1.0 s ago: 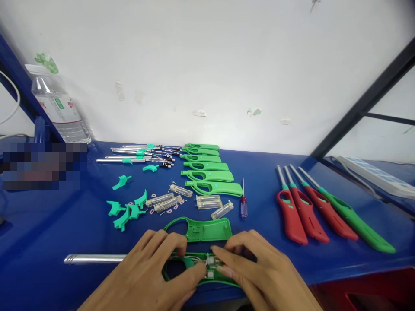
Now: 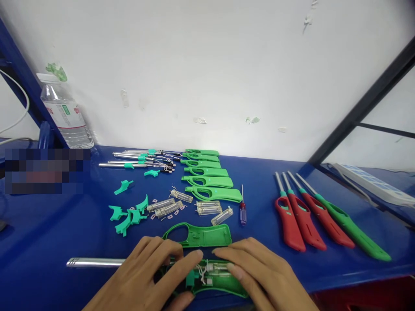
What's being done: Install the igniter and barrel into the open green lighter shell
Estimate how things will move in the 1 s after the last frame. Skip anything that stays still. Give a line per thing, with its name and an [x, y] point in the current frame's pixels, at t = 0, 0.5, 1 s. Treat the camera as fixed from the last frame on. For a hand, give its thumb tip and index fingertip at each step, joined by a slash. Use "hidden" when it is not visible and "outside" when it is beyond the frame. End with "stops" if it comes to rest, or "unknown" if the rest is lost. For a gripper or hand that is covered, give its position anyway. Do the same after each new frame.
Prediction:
left hand: [186, 276]/[202, 255] [181, 283]/[200, 261] [200, 278]/[205, 244]
right hand: [229, 265]/[209, 254] [223, 266]/[235, 280] [222, 265]/[235, 278]

